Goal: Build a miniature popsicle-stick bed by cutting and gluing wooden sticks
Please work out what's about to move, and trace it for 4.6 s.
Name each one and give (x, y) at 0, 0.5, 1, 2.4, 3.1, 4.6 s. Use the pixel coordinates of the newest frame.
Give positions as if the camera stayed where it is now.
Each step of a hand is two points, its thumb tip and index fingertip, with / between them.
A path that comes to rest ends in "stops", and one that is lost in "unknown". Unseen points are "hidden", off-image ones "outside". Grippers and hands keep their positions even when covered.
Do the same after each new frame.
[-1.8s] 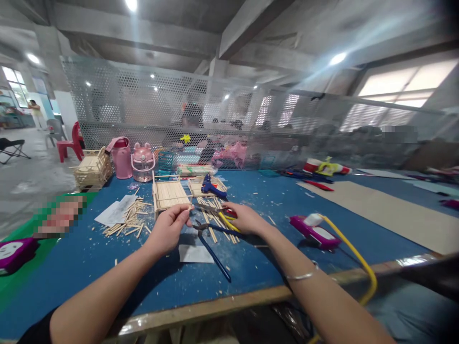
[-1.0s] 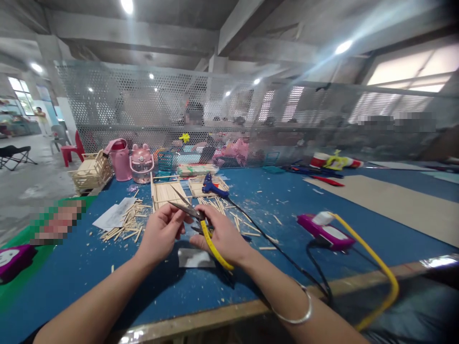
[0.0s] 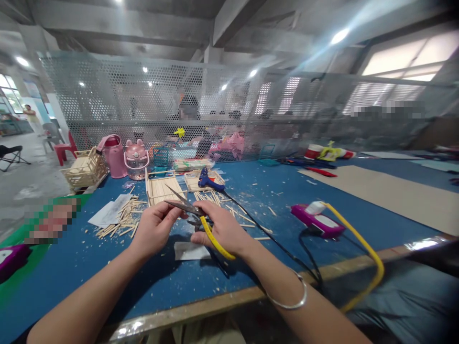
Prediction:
right hand: (188, 239)/(190, 209) (189, 246)/(189, 208) (189, 227)/(194, 218) (185, 246)/(188, 208) (186, 228)/(191, 211) (186, 230)/(190, 216)

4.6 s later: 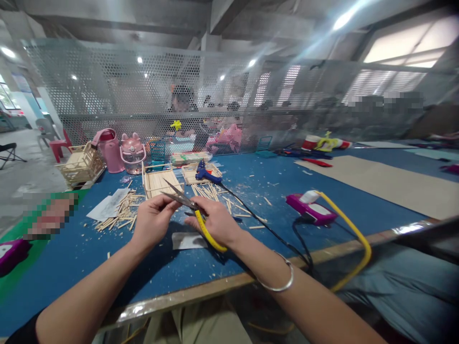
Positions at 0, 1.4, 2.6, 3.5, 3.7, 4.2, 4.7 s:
scissors with yellow and red handles: (198, 212) (199, 212) (231, 205) stops
thin wooden stick: hidden hidden (173, 222) (199, 210) (195, 214) (194, 218) (197, 221)
blue-handled cutting pliers: (214, 250) hidden (204, 217) (201, 233) stops
left hand: (180, 202)/(182, 203) (181, 200)/(185, 213) (179, 198)/(176, 207) (187, 243)/(179, 238) (178, 233)/(177, 236) (180, 241)/(179, 250) (182, 241)/(178, 249)
right hand: (183, 221)/(187, 208) (184, 229)/(186, 210) (206, 239)/(215, 244) (188, 201)/(197, 223) (182, 212)/(197, 228) (177, 220)/(196, 233) (177, 223)/(198, 234)

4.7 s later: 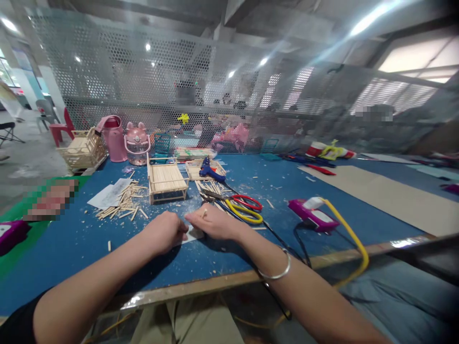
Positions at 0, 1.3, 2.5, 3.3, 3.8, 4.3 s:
thin wooden stick: (202, 216) (201, 212) (210, 205) (202, 201) (196, 212) (198, 209)
small white piece of sandpaper: (190, 235) (193, 232) (191, 230) (194, 225) stops
left hand: (184, 234)/(179, 242) (177, 234)/(180, 234) (179, 234)/(182, 226) (188, 232)/(187, 234) (187, 231)/(187, 233) (187, 230)/(183, 236)
right hand: (181, 217)/(201, 229) (192, 218)/(192, 222) (194, 205)/(196, 210) (192, 205)/(197, 218) (192, 212)/(200, 226) (191, 214)/(197, 227)

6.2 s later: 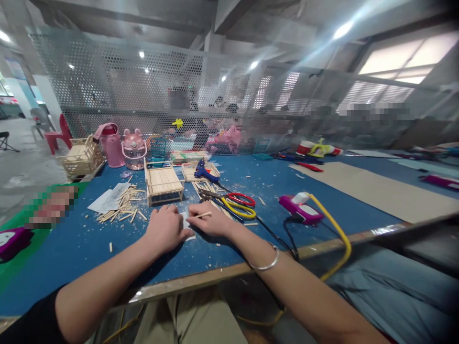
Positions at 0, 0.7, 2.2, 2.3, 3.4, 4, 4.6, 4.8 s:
thin wooden stick: (201, 215) (201, 222) (192, 200) (188, 195) (167, 188) (168, 190) stops
left hand: (193, 232)/(183, 225) (194, 233)/(183, 226) (180, 204)/(179, 211) (174, 198)/(173, 204) (153, 192)/(153, 194) stops
right hand: (188, 220)/(195, 224) (189, 224)/(198, 227) (201, 196)/(202, 199) (203, 193)/(203, 194) (182, 187)/(179, 188) stops

